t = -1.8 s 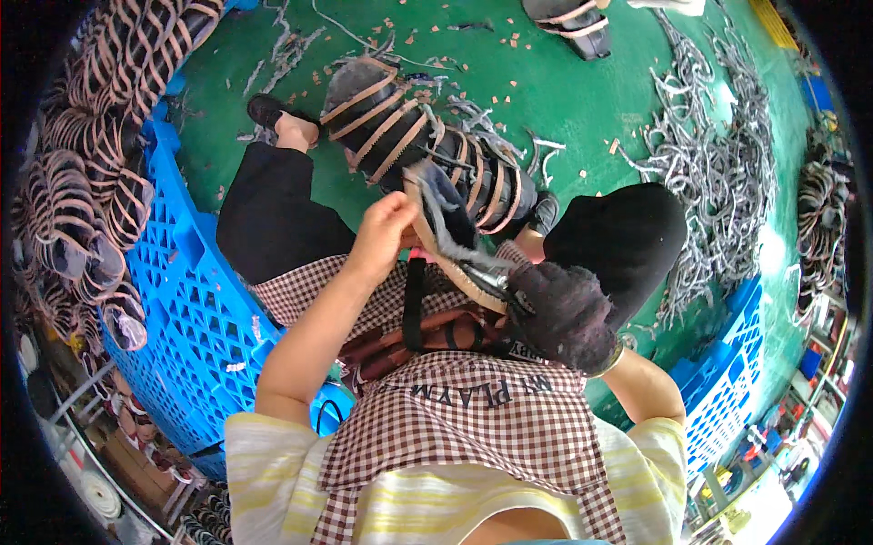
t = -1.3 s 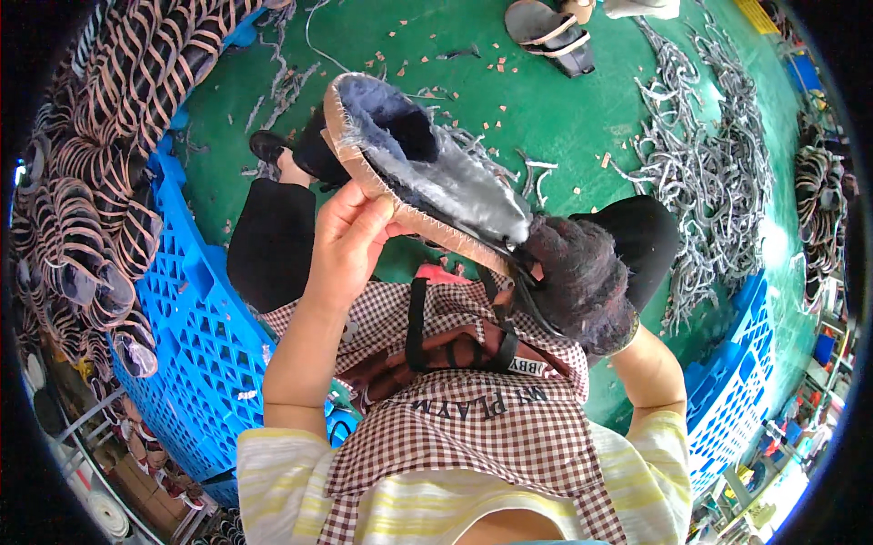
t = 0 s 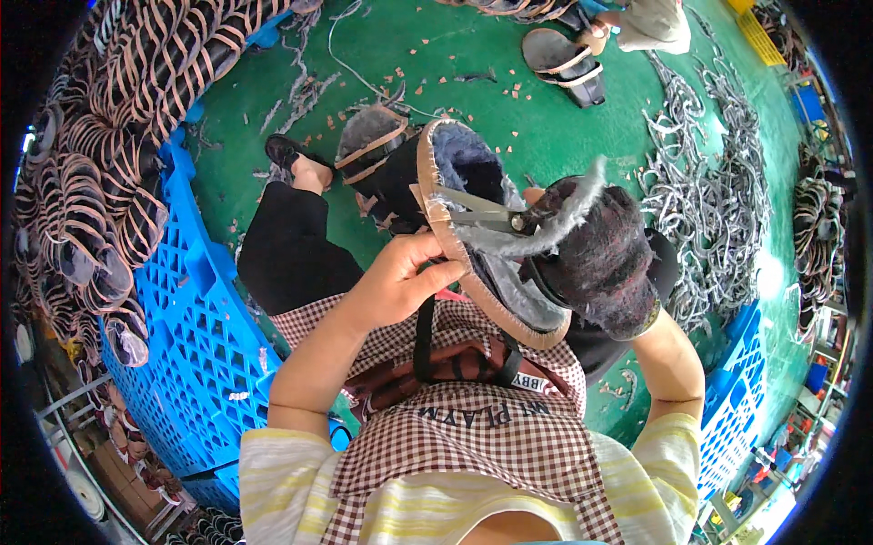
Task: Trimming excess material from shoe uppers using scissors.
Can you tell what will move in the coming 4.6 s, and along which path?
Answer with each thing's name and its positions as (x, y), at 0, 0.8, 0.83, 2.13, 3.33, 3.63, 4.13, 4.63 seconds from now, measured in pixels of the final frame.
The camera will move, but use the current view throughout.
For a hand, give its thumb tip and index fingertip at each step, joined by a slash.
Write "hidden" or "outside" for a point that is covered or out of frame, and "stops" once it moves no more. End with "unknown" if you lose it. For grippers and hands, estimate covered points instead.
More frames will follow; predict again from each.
black-handled scissors: (518, 221) (531, 155) (528, 161) (585, 102) (538, 162) (606, 175) (669, 131) (675, 250)
black fur-lined shoe upper: (471, 232) (407, 263) (404, 268) (513, 114) (371, 135) stops
black fur-lined shoe upper: (559, 59) (559, 59) (559, 59) (559, 59) (490, 134) (499, 140) (565, 175) (570, 277)
left hand: (455, 268)/(472, 255) (331, 192)/(336, 200) (336, 191)/(337, 200) (484, 76)/(495, 87) (496, 134)/(486, 133) (531, 136)/(526, 138) (623, 168)/(624, 161) (598, 235)/(599, 228)
right hand: (540, 250)/(538, 204) (569, 165)/(545, 120) (569, 165)/(543, 124) (558, 123)/(570, 91) (542, 171)/(542, 158) (596, 191)/(600, 176) (666, 151)/(678, 120) (664, 257)/(677, 230)

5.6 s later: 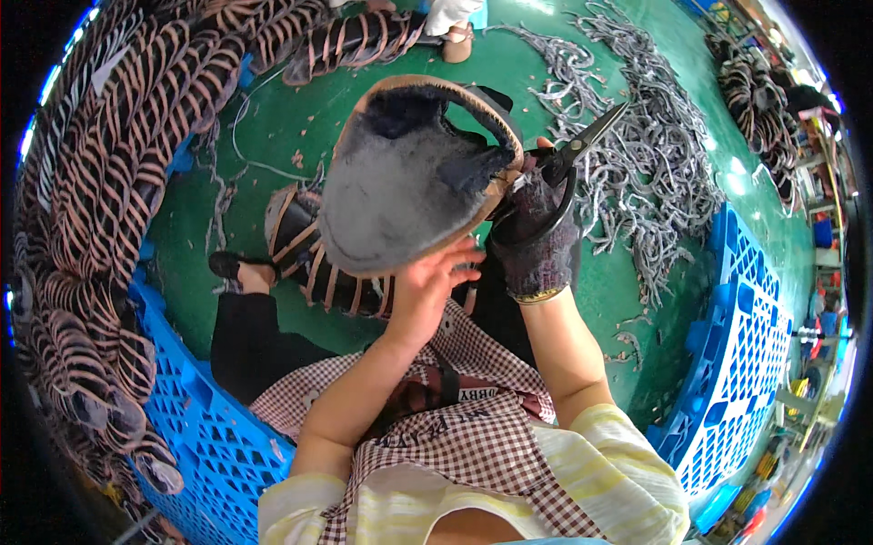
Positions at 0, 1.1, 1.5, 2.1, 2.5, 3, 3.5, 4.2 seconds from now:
black-handled scissors: (566, 155) (451, 243) (449, 248) (423, 271) (411, 265) (400, 272) (411, 272) (417, 278)
black fur-lined shoe upper: (416, 174) (262, 255) (282, 241) (308, 238) (324, 233) (331, 240) (320, 242) (332, 241)
left hand: (439, 258)/(449, 234) (308, 289)/(298, 260) (283, 274)/(287, 251) (335, 269)/(347, 258) (386, 279)/(389, 277) (276, 210)/(297, 199) (286, 238)/(312, 219) (355, 272)/(361, 282)
right hand: (516, 170)/(534, 140) (462, 271)/(464, 226) (462, 277)/(453, 221) (433, 304)/(430, 257) (412, 312)/(418, 255) (402, 313)/(407, 263) (417, 293)/(411, 252) (419, 301)/(420, 261)

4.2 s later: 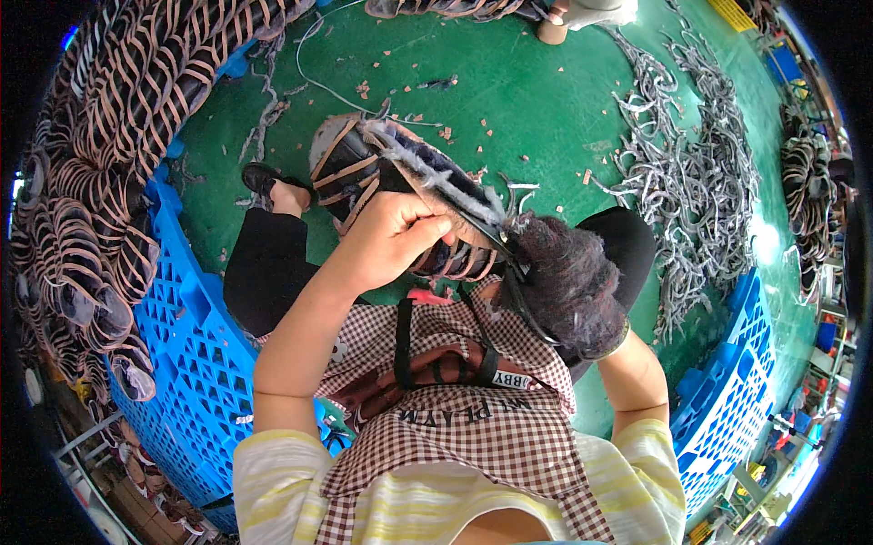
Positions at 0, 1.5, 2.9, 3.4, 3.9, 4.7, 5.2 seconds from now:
black-handled scissors: (507, 251) (546, 289) (522, 257) (512, 242) (522, 239) (492, 196) (514, 171)
black fur-lined shoe upper: (434, 184) (438, 218) (449, 199) (458, 199) (481, 262) (489, 281) (416, 169)
left hand: (441, 224)/(441, 236) (335, 189)/(359, 173) (408, 199)/(430, 187) (439, 238)/(448, 235) (408, 232)/(439, 208) (404, 225)/(445, 204) (433, 223)/(429, 225)
right hand: (503, 276)/(516, 235) (545, 325)/(550, 275) (527, 295)/(533, 251) (505, 294)/(524, 228) (523, 277)/(530, 227) (509, 218)/(511, 175) (563, 194)/(542, 142)

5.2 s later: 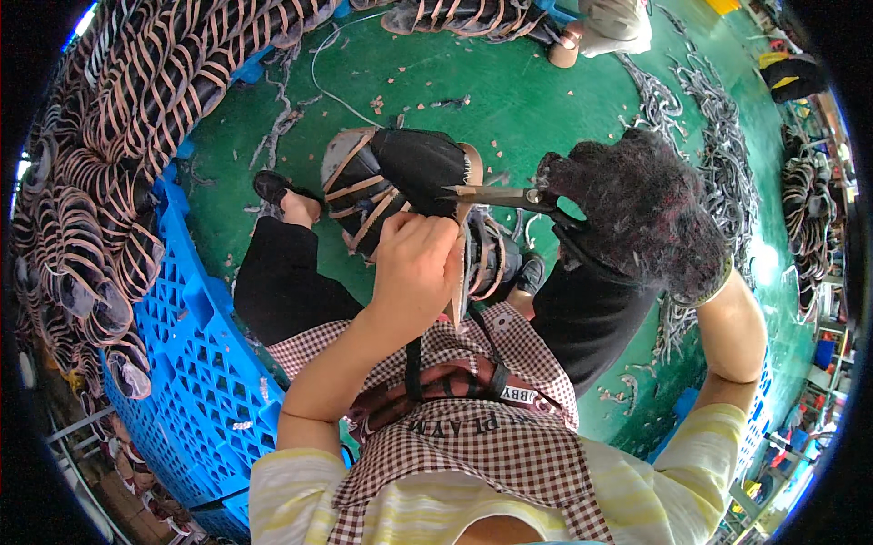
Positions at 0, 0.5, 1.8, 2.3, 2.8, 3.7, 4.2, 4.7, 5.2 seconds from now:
black-handled scissors: (532, 198) (603, 182) (628, 217) (564, 206) (569, 206) (541, 227) (525, 229) (549, 253) (549, 253)
black fur-lined shoe upper: (436, 191) (497, 249) (488, 259) (439, 325) (433, 334) (492, 212) (294, 109) (328, 173) (328, 198)
stack of nested black shoe uppers: (375, 218) (375, 218) (375, 218) (375, 218) (375, 218) (375, 218) (375, 218) (390, 200) (394, 231)
white tying strap: (321, 89) (321, 89) (321, 89) (321, 89) (321, 89) (321, 89) (321, 89) (321, 89) (374, 62)
left hand: (451, 244)/(448, 245) (399, 217)/(420, 196) (456, 141)/(462, 161) (487, 205)/(479, 227) (478, 218)/(469, 236) (421, 146)/(471, 182) (323, 145)/(316, 137) (332, 193)/(337, 195) (345, 224)/(354, 229)
right hand: (576, 220)/(560, 171) (590, 208)/(599, 173) (613, 244)/(637, 205) (610, 198)/(571, 177) (592, 238)/(578, 200) (517, 269)/(521, 227) (522, 233)/(530, 219) (437, 159)/(437, 157) (369, 142)/(366, 135)

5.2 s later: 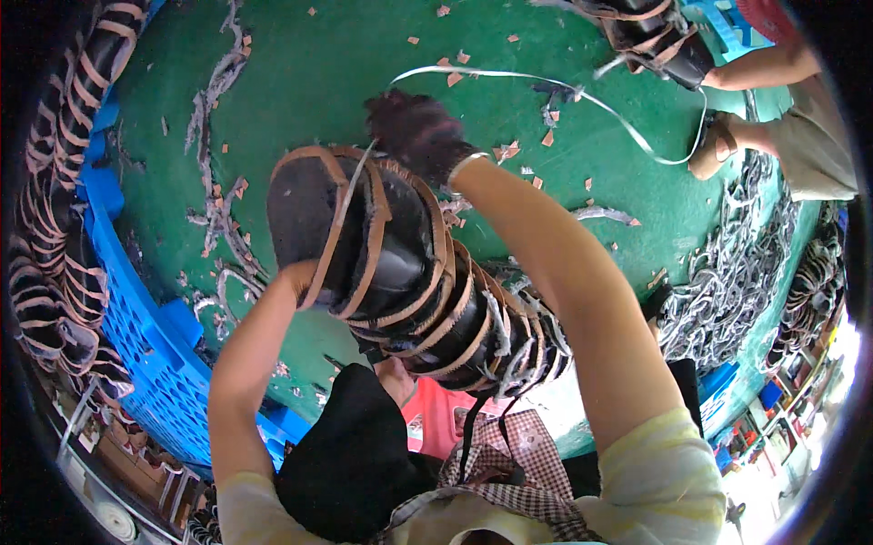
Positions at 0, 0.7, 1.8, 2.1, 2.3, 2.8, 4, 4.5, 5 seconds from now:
stack of nested black shoe uppers: (416, 286) (438, 316) (423, 322) (402, 294) (403, 280) (358, 315) (474, 313) (476, 276) (454, 282)
stack of nested black shoe uppers: (648, 34) (648, 34) (648, 34) (648, 34) (648, 34) (648, 34) (648, 34) (648, 34) (577, 66)
white tying strap: (525, 78) (619, 253) (649, 238) (664, 238) (692, 216) (621, 226) (392, 283) (418, 207) (447, 128)
left hand: (342, 271)/(354, 273) (395, 311)/(408, 317) (395, 286)/(403, 289) (401, 292)/(406, 294) (413, 289)/(418, 291) (439, 277)/(439, 278) (367, 247)/(372, 261) (427, 265)/(441, 267) (407, 278)/(422, 278)
right hand: (390, 130)/(385, 112) (615, 317)/(622, 314) (583, 319)/(578, 296) (581, 256)/(574, 238) (561, 165)/(541, 151) (453, 251)/(469, 216) (439, 256)/(433, 236) (574, 146)/(583, 124) outside

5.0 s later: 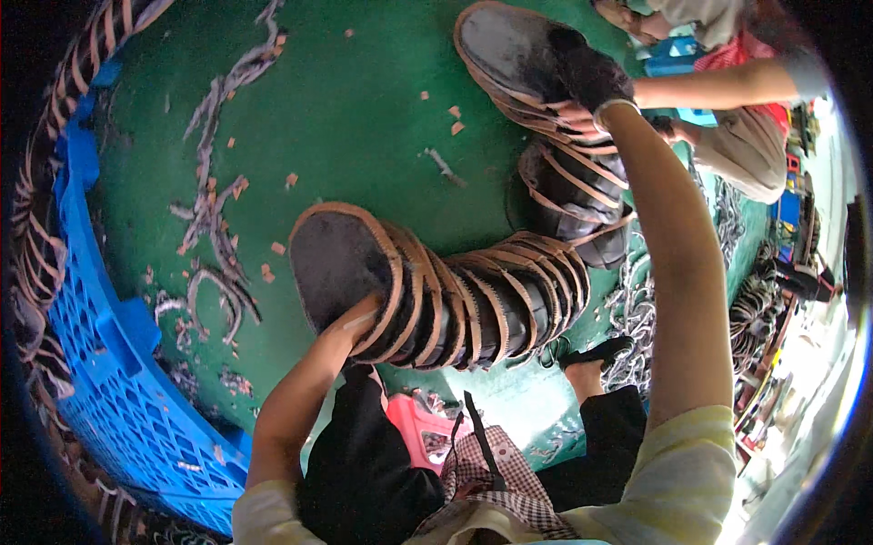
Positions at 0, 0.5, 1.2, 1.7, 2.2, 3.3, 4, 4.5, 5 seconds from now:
stack of nested black shoe uppers: (443, 300) (439, 313) (392, 354) (409, 347) (426, 333) (408, 347) (413, 337) (448, 403) hidden
stack of nested black shoe uppers: (559, 129) (534, 145) (328, 217) (301, 248) (303, 244) (320, 257) (348, 227) (303, 435) hidden
white tying strap: (494, 154) (532, 113) (375, 228) (360, 286) (395, 259) (376, 260) (418, 252) (511, 332) hidden
left hand: (403, 293)/(413, 295) (413, 303)/(424, 303) (354, 260)/(355, 264) (381, 293)/(381, 293) (374, 281)/(379, 279) (375, 266)/(375, 259) (381, 275)/(387, 262) (503, 339)/(487, 326) unknown
right hand: (561, 61)/(565, 58) (553, 148)/(553, 131) (374, 293)/(389, 285) (390, 271)/(401, 261) (400, 258)/(381, 249) (378, 274)/(373, 259) (454, 260)/(451, 238) (506, 394)/(472, 369) unknown

